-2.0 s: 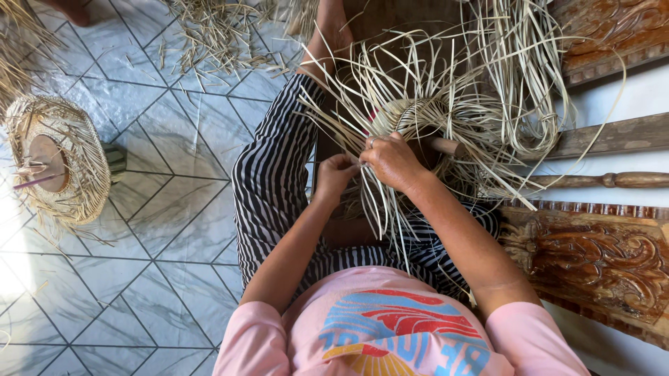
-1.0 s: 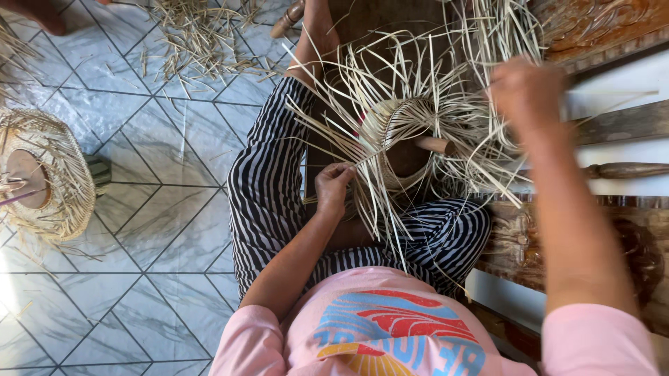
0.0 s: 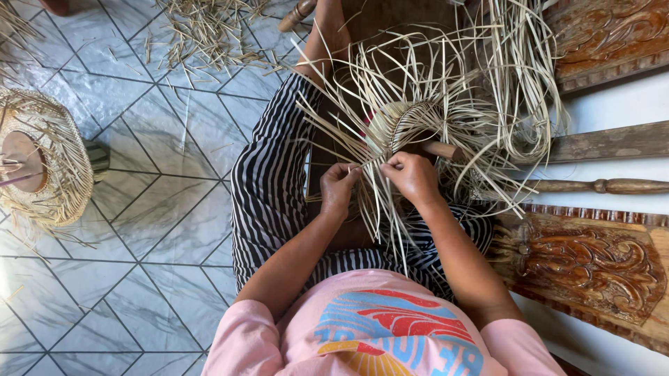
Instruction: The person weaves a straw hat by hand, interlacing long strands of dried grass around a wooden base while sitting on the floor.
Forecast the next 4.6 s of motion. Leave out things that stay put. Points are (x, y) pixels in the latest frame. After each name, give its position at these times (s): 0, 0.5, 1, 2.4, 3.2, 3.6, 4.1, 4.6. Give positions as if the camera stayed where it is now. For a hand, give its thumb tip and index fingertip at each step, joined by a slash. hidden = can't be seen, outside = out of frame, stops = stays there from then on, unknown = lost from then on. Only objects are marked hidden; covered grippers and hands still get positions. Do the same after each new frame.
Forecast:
right hand: (379, 170)/(387, 168) (386, 177)/(393, 177) (382, 192)/(396, 188) (383, 184)/(388, 185) (389, 184)/(392, 188) (374, 176)/(371, 164) (372, 167)/(366, 162) (361, 166)/(358, 166)

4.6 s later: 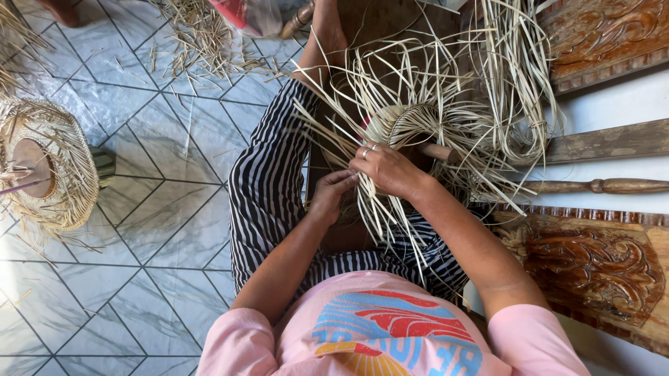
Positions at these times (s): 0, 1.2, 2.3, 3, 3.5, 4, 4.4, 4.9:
left hand: (361, 177)/(357, 172) (363, 178)/(361, 172) (360, 178)/(359, 174) (360, 174)/(361, 174) (365, 172)/(366, 170) (364, 169)/(363, 169) (369, 170)/(370, 171) (377, 171)/(370, 167)
right hand: (359, 170)/(356, 170) (361, 180)/(359, 175) (356, 172)/(353, 171) (367, 170)/(359, 174) (371, 171)/(368, 177) (366, 168)/(369, 169) (369, 163)/(362, 165) (363, 147)/(364, 146)

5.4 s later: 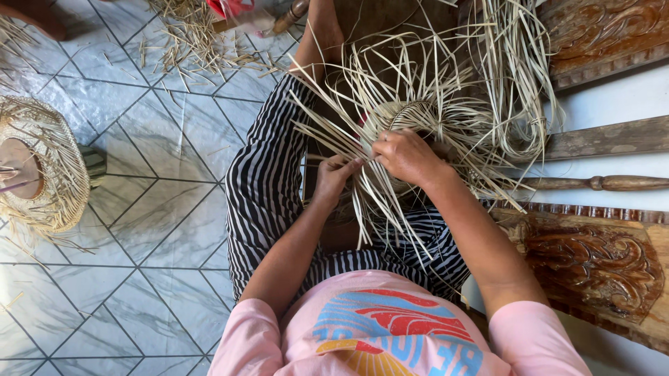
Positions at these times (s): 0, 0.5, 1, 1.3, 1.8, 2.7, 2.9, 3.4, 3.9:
right hand: (377, 164)/(379, 160) (399, 166)/(394, 162) (379, 176)/(386, 175) (387, 169)/(391, 167) (376, 173)/(384, 175) (372, 168)/(367, 167) (372, 167)/(368, 167) (374, 159)/(376, 151) (374, 171)/(374, 174)

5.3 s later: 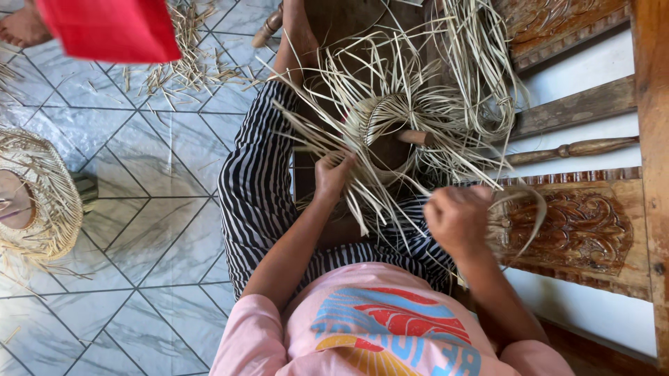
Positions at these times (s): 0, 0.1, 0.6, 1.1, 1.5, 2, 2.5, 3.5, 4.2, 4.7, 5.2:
left hand: (354, 151)/(353, 155) (353, 151)/(354, 154) (363, 159)/(350, 147) (355, 147)/(353, 154) (355, 153)/(349, 146) (364, 145)/(355, 142) (373, 145)/(363, 141) (350, 132)/(347, 142) (337, 167)/(335, 166) stops
right hand: (428, 204)/(431, 210) (411, 231)/(416, 236) (505, 191)/(496, 191) (385, 155)/(384, 148) (442, 110)/(444, 107) (373, 159)/(374, 155) (369, 140)/(366, 136) (304, 231)/(304, 228) (357, 135)/(357, 137) (360, 145)/(363, 151) (348, 116)/(350, 107)

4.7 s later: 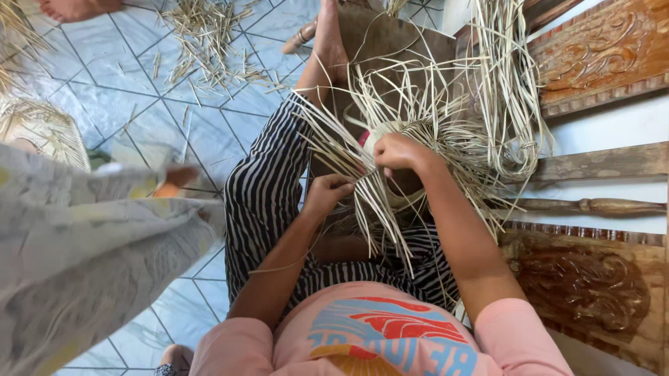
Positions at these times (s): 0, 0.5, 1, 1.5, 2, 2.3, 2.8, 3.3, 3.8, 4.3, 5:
right hand: (380, 167)/(382, 173) (371, 136)/(374, 128) (385, 188)/(377, 163) (386, 182)/(373, 161) (372, 180)/(372, 166) (362, 180)/(359, 175) (344, 176)/(348, 176) (345, 184)/(348, 181) (348, 178)/(346, 175) (357, 191)/(357, 188) (366, 185)/(361, 183)

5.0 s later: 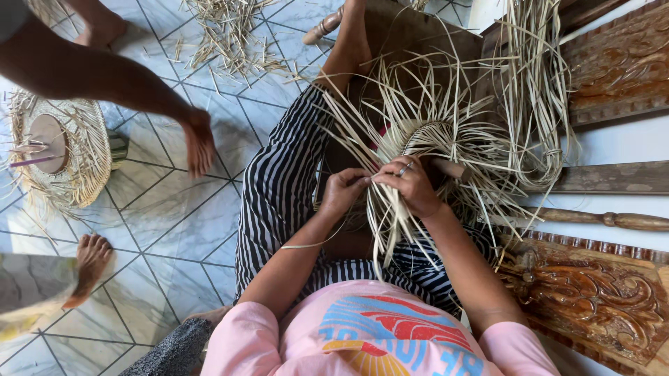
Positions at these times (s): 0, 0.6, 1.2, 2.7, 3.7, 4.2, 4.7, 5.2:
left hand: (371, 180)/(371, 173) (372, 182)/(371, 176) (374, 180)/(373, 176) (379, 172)/(379, 173) (386, 177)/(382, 171) (384, 174)/(382, 173) (385, 173)/(383, 167) (387, 174)/(385, 172)
right hand: (380, 181)/(375, 179) (373, 176)/(371, 177) (383, 184)/(379, 176) (384, 182)/(382, 173) (376, 169)/(379, 166) (387, 192)/(386, 187) (386, 176)/(388, 173) (382, 168)/(381, 166)

